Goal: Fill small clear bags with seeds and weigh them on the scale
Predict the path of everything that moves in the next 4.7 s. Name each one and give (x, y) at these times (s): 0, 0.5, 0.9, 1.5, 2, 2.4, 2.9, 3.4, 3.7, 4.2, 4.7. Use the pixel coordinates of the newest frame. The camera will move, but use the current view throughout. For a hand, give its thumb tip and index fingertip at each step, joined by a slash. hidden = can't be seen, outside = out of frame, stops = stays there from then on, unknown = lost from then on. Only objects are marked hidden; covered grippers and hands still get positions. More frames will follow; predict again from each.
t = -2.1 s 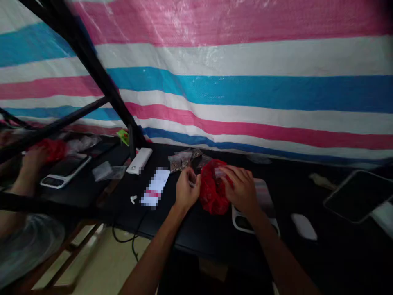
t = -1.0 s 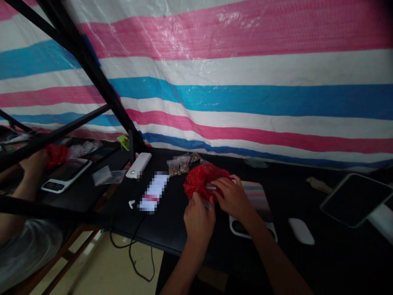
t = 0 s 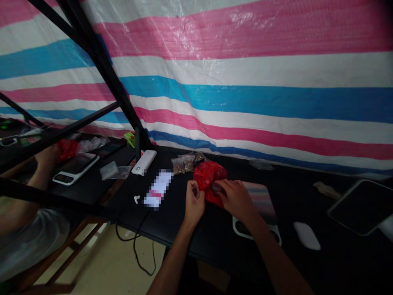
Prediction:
small clear zip bag of seeds: (196, 192) (198, 193) (204, 194) (201, 198) (199, 193) (200, 190) (204, 193) (195, 188) (198, 188) (201, 190) (198, 188)
small clear plastic scoop cup: (217, 188) (217, 184) (210, 186) (220, 181) (215, 189) (215, 181) (206, 187) (220, 181) (217, 183) stops
left hand: (203, 190)/(199, 190) (206, 187)/(200, 183) (209, 191)/(207, 187) (206, 192)/(200, 194) (208, 191)/(199, 188) (205, 186)/(202, 185) (212, 189)/(208, 181) (199, 183)/(196, 180) (203, 184)/(196, 178) (211, 191)/(201, 178) (208, 188)/(199, 176)
right hand: (221, 191)/(215, 184) (222, 186)/(217, 178) (220, 193)/(205, 186) (226, 184)/(218, 177) (219, 190)/(213, 185) (222, 184)/(218, 176) (218, 192)/(204, 185) (229, 184)/(219, 177) (222, 185)/(217, 179) (219, 191)/(213, 185) (224, 188)/(217, 183)

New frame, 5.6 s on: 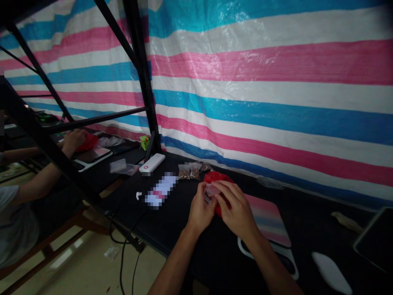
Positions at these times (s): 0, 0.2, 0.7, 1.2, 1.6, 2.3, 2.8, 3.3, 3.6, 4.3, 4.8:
small clear plastic scoop cup: (212, 189) (214, 190) (214, 193) (214, 194) (214, 193) (212, 193) (226, 192) (224, 194) (220, 194) (219, 190) (212, 189)
left hand: (216, 195)/(211, 185) (218, 196)/(213, 185) (218, 199)/(215, 190) (217, 198)/(214, 190) (216, 198)/(214, 191) (217, 198)/(214, 191) (217, 199)/(207, 194) (209, 202)/(205, 194) (208, 199)/(202, 192) (207, 195)/(202, 190) (211, 196)/(206, 188)
right hand: (219, 195)/(212, 184) (220, 195)/(213, 183) (219, 197)/(214, 185) (219, 198)/(213, 189) (220, 198)/(213, 189) (220, 198)/(212, 190) (233, 195)/(225, 187) (232, 197)/(223, 189) (229, 198)/(221, 190) (227, 196)/(221, 187) (223, 193)/(214, 185)

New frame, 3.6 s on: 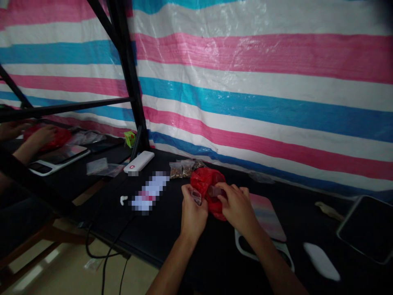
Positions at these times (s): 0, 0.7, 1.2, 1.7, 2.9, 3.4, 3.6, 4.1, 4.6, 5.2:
small clear zip bag of seeds: (196, 196) (195, 197) (199, 197) (204, 201) (261, 208) (256, 205) (255, 202) (256, 198) (226, 189) (258, 203)
small clear plastic scoop cup: (215, 192) (213, 188) (207, 188) hidden (218, 192) stops
left hand: (203, 199)/(196, 191) (202, 194)/(197, 189) (206, 195)/(201, 187) (206, 200)/(201, 185) (217, 207)/(222, 209) (206, 200)/(211, 204) stops
right hand: (224, 196)/(216, 188) (222, 194)/(216, 185) (219, 191)/(210, 183) (203, 209)/(202, 197) (281, 189)/(270, 187) (260, 194)/(258, 179) (251, 198)/(253, 182) (253, 199)/(250, 182) (228, 189)/(219, 178) (255, 206)/(248, 190)

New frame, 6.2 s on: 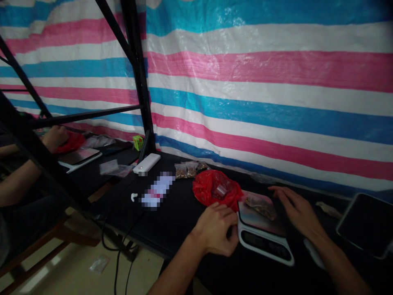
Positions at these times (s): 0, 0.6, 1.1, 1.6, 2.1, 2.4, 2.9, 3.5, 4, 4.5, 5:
small clear zip bag of seeds: (260, 206) (261, 202) (241, 190) (254, 189) (263, 202) (263, 202) (261, 202) (256, 202) (248, 196) (258, 200) (249, 196)
left hand: (236, 235)/(236, 232) (266, 243)/(253, 218) (201, 168)/(204, 171) (203, 169)/(206, 174) (211, 177)/(212, 175) (209, 177)/(210, 180) (210, 174)/(212, 181) (205, 169)/(207, 178) stops
right hand: (277, 192)/(269, 189) (258, 206)/(256, 188) (236, 192)/(232, 182) (247, 190)/(245, 178) (273, 191)/(268, 185) (270, 192)/(265, 185) (265, 194)/(259, 188) (251, 199)/(244, 191) (241, 194)/(236, 191) (258, 197)/(258, 187) (250, 195)/(242, 185)

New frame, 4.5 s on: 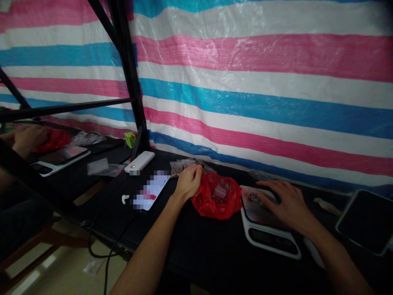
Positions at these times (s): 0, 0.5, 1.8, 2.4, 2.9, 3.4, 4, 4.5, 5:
small clear zip bag of seeds: (257, 198) (249, 195) (260, 194) (253, 198) (252, 195) (261, 199) (261, 195) (244, 195) (264, 204)
right hand: (257, 195)/(257, 185) (249, 194)/(241, 184) (256, 193)/(253, 185) (248, 197)/(242, 193) (248, 190)/(241, 185) (259, 187)/(255, 177) (255, 198)/(251, 183) (240, 197)/(232, 179) (275, 194)/(264, 174)

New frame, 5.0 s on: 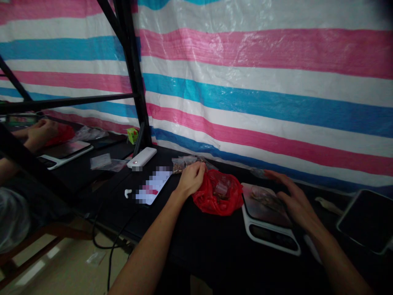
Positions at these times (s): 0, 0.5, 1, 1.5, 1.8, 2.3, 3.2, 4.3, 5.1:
small clear zip bag of seeds: (265, 201) (265, 201) (263, 196) (260, 189) (221, 180) (202, 169) (197, 169) (210, 171) (262, 202)
small clear plastic scoop cup: (221, 189) (221, 189) (221, 189) (221, 189) (218, 188) (214, 187) (214, 187) hidden (223, 193)
left hand: (205, 163)/(207, 174) (204, 163)/(207, 174) (205, 163)/(207, 174) (219, 174)/(217, 176) (231, 182)/(231, 176) (206, 164)/(208, 164) (203, 165)/(204, 164) (215, 168)/(216, 166) (211, 167)/(215, 167)
right hand: (276, 192)/(265, 171) (280, 191)/(268, 181) (261, 196)/(256, 179) (261, 184)/(259, 176) (229, 176)/(230, 170) (222, 188)/(214, 184) (222, 189)/(212, 186) (214, 181)/(211, 165) (265, 190)/(255, 177)

